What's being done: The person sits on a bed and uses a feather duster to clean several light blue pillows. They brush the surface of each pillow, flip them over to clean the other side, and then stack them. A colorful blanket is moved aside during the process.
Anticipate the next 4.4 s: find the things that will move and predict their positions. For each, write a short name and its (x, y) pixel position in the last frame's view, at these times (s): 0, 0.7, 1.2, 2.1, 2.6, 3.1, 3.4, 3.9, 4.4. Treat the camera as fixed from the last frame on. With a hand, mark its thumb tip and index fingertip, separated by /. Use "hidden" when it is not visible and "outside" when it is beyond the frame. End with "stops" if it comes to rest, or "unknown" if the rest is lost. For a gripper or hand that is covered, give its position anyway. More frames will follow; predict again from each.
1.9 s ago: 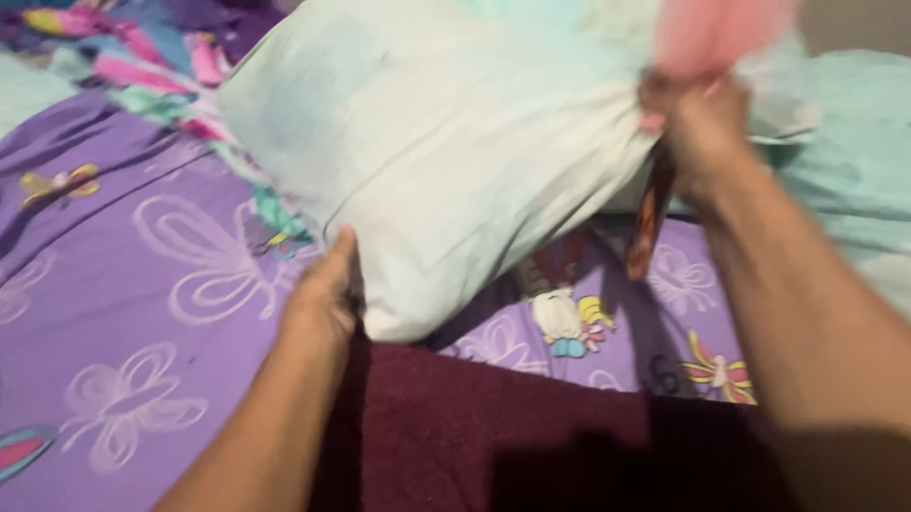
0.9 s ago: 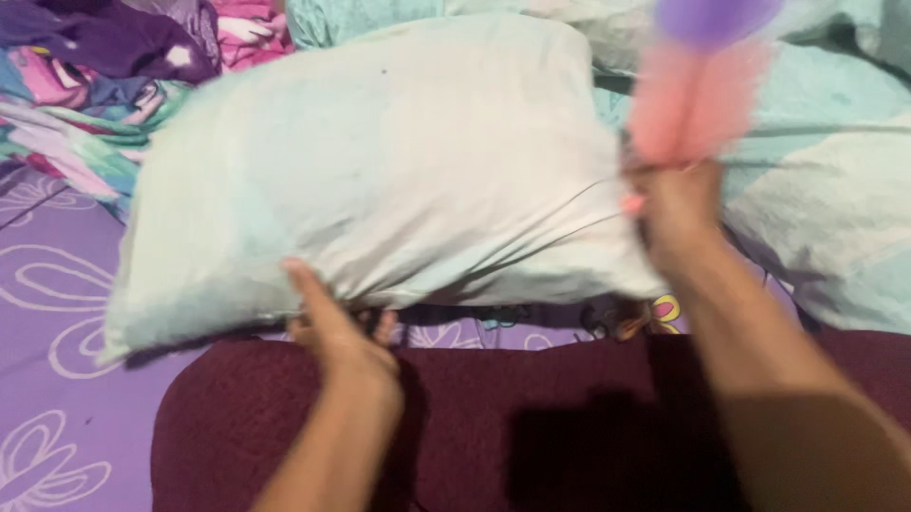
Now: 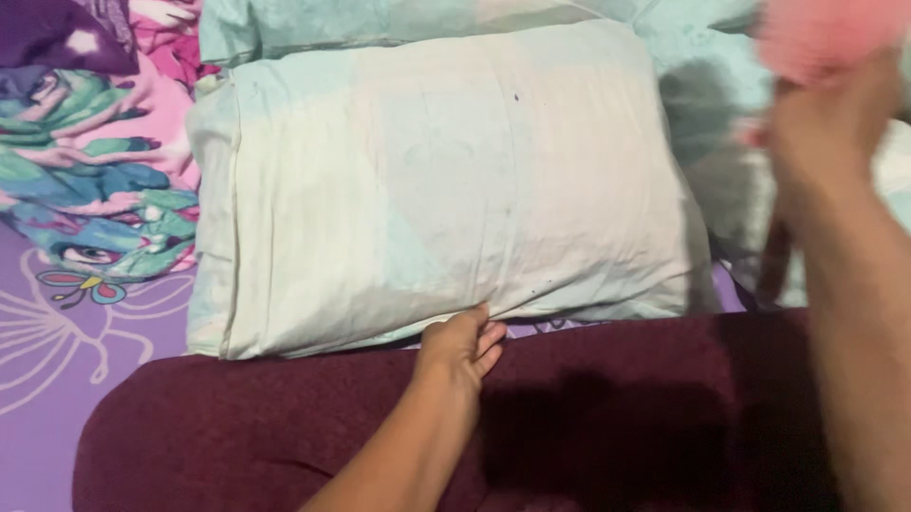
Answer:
pink and purple feather duster: (828, 36) (668, 177) (422, 268) (605, 189) (647, 168) (677, 135) (487, 236) (603, 185) (637, 84)
pale blue and white pillow: (448, 192) (508, 227) (520, 218) (570, 290) (570, 290) (570, 290) (570, 290) (521, 245) (533, 209)
left hand: (486, 303)/(486, 307) (424, 281)/(462, 310) (398, 295)/(435, 332) (414, 257)/(391, 204) (408, 257)/(385, 206) (359, 258)/(329, 221) (394, 301)/(369, 286) (408, 303)/(428, 325) (418, 189)/(430, 235)
right hand: (762, 80)/(792, 53) (666, 282)/(683, 275) (550, 328)/(551, 322) (595, 302)/(601, 288) (637, 256)/(632, 259) (646, 246)/(637, 234) (549, 362)/(565, 335) (583, 316)/(614, 308) (646, 252)/(667, 237)

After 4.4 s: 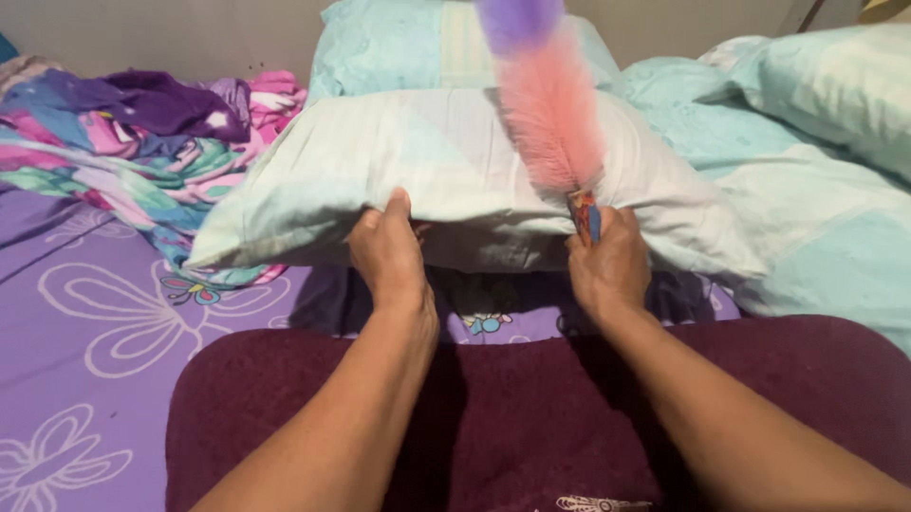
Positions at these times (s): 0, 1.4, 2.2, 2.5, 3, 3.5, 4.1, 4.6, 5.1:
pink and purple feather duster: (552, 114) (641, 90) (413, 217) (549, 104) (441, 228) (425, 305) (441, 282) (463, 235) (579, 176)
pale blue and white pillow: (463, 178) (461, 179) (461, 179) (461, 179) (461, 179) (461, 179) (461, 179) (461, 179) (449, 194)
left hand: (396, 190)/(406, 223) (375, 242)/(358, 210) (348, 219)/(323, 188) (349, 220)/(324, 190) (352, 226)/(329, 198) (347, 227)/(325, 200) (420, 201)/(407, 162) (428, 220)/(417, 190) (395, 284)/(412, 309)
right hand: (575, 237)/(590, 224) (612, 201)/(631, 165) (476, 279)/(468, 255) (564, 212)/(566, 186) (541, 296)/(530, 271) (525, 334)/(510, 309) (528, 316)/(516, 286) (529, 307)/(525, 276) (545, 275)/(555, 270)

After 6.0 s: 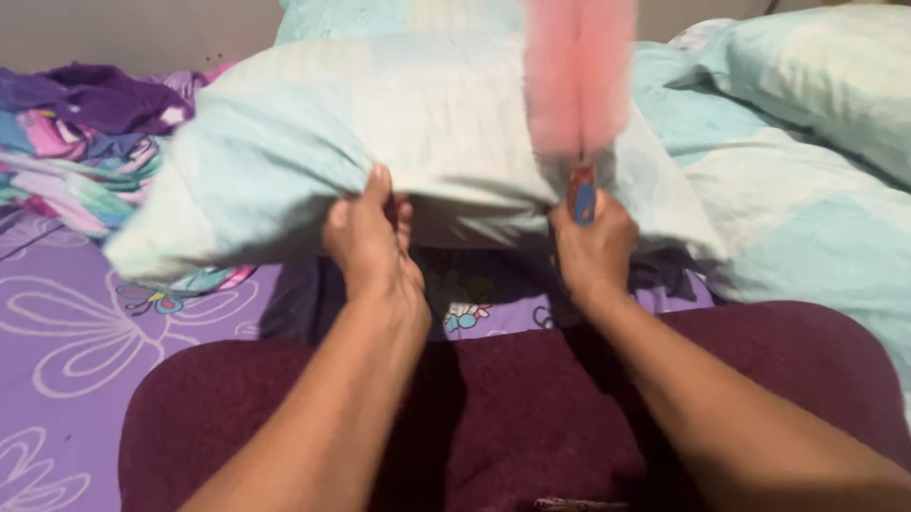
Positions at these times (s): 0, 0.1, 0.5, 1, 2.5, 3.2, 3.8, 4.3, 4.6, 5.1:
pink and purple feather duster: (578, 78) (624, 27) outside (562, 169) (462, 163) (584, 123) (570, 127) (467, 160) (435, 207) (443, 343)
pale blue and white pillow: (413, 142) (425, 126) (476, 159) (437, 185) (437, 185) (437, 185) (437, 185) (437, 185) (437, 185) (430, 179)
left hand: (379, 168)/(380, 189) (364, 113)/(368, 142) outside (399, 221)/(379, 196) (309, 223)/(296, 205) (306, 229)/(294, 212) (310, 229)/(297, 211) (308, 231)/(295, 214) (303, 234)/(290, 217) (365, 281)/(368, 293)
right hand: (563, 207)/(574, 220) (582, 159)/(593, 176) outside (570, 236)/(581, 211) (529, 255)/(524, 226) (574, 238)/(582, 206) (573, 251)/(579, 218) (531, 258)/(526, 227) (509, 285)/(499, 253) (549, 352)/(528, 337)

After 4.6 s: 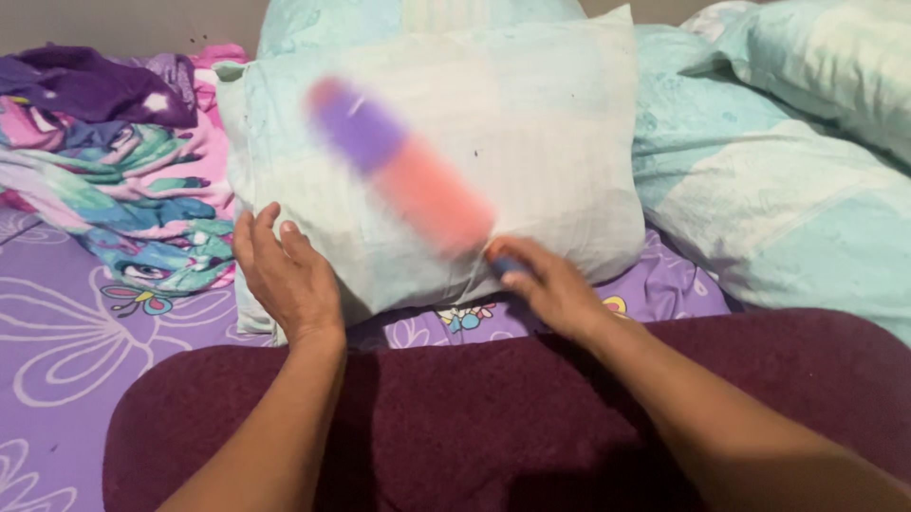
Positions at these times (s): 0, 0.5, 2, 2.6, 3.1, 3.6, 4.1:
pink and purple feather duster: (431, 196) (439, 337) (520, 165) (384, 277) (421, 268) (484, 372) (484, 372)
pale blue and white pillow: (434, 164) (425, 166) (402, 234) (374, 170) (374, 170) (362, 188) (355, 171)
left hand: (289, 224)/(275, 207) (356, 272)/(360, 285) outside (233, 179)/(224, 151) (226, 183)/(218, 158) (329, 291)/(344, 315) (286, 265)/(321, 276)
right hand: (509, 279)/(499, 246) (549, 347)/(526, 331) (615, 230)/(643, 190) (489, 305)/(477, 279) (522, 302)/(506, 274) (539, 297)/(534, 283) (505, 242)/(494, 267)

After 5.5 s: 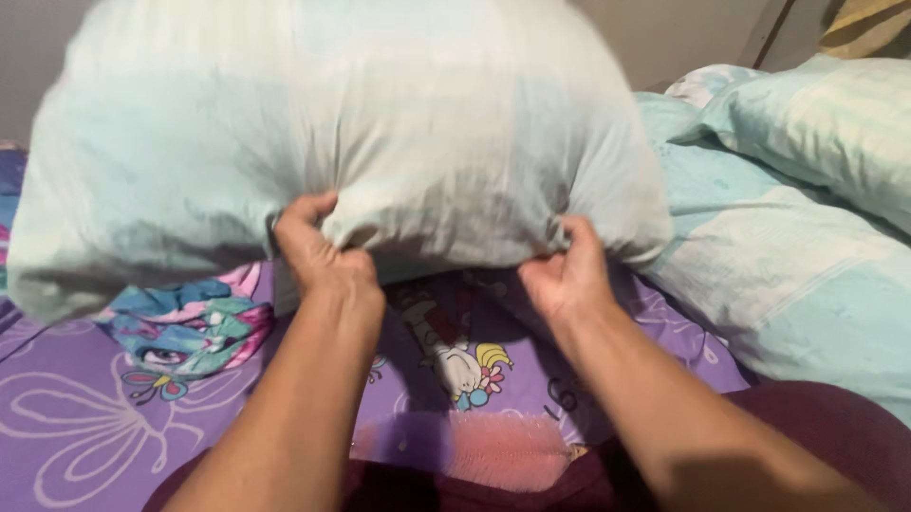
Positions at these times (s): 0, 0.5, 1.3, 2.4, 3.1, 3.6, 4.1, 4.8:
pink and purple feather duster: (501, 449) (501, 449) (413, 269) outside outside (72, 236) (438, 229) (697, 147)
pale blue and white pillow: (349, 135) (557, 110) stops
beige pillow in loose blue case: hidden hidden hidden outside outside outside (108, 324) (350, 301)
left hand: (322, 193)/(322, 185) (355, 193)/(330, 182) (145, 371)/(121, 370) outside outside outside (349, 352)/(355, 345) (331, 366)/(341, 368)
right hand: (558, 210)/(540, 198) (535, 204)/(528, 203) (460, 315)/(462, 298) outside outside outside/(45, 265) (394, 287)/(395, 269) (672, 161)/(676, 173)

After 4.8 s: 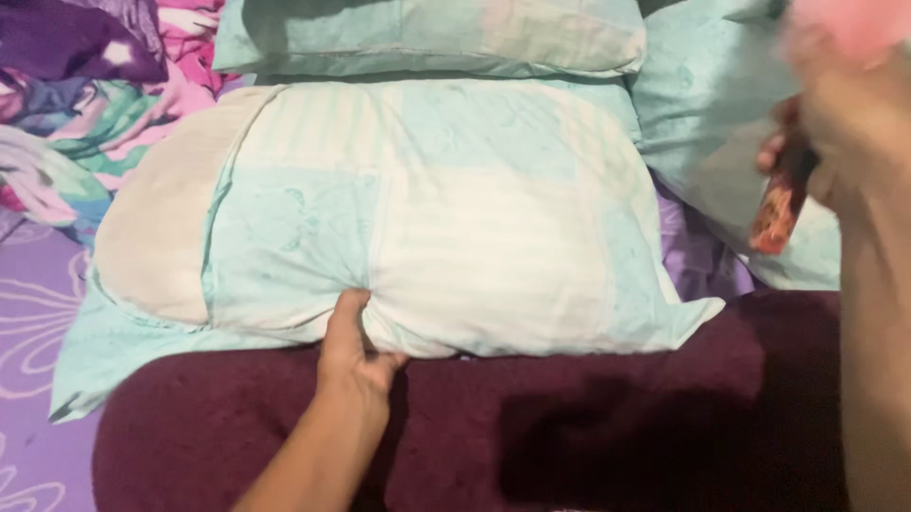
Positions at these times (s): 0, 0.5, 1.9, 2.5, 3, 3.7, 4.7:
pink and purple feather duster: (843, 31) (650, 133) (570, 348) (544, 354) stops
beige pillow in loose blue case: (387, 220) (407, 204) (464, 204) (464, 187) (468, 191) (427, 189) (450, 223)
left hand: (367, 288)/(377, 290) (437, 260)/(447, 251) (221, 232)/(208, 220) (225, 269)/(210, 274) (244, 207)/(222, 202) (155, 201)/(167, 198) (171, 80)/(161, 49)
right hand: (795, 55)/(795, 73) (659, 208)/(663, 178) (640, 359)/(652, 344) (449, 315)/(406, 241) (455, 311)/(425, 240) (412, 210)/(409, 197) (302, 295)/(282, 260)

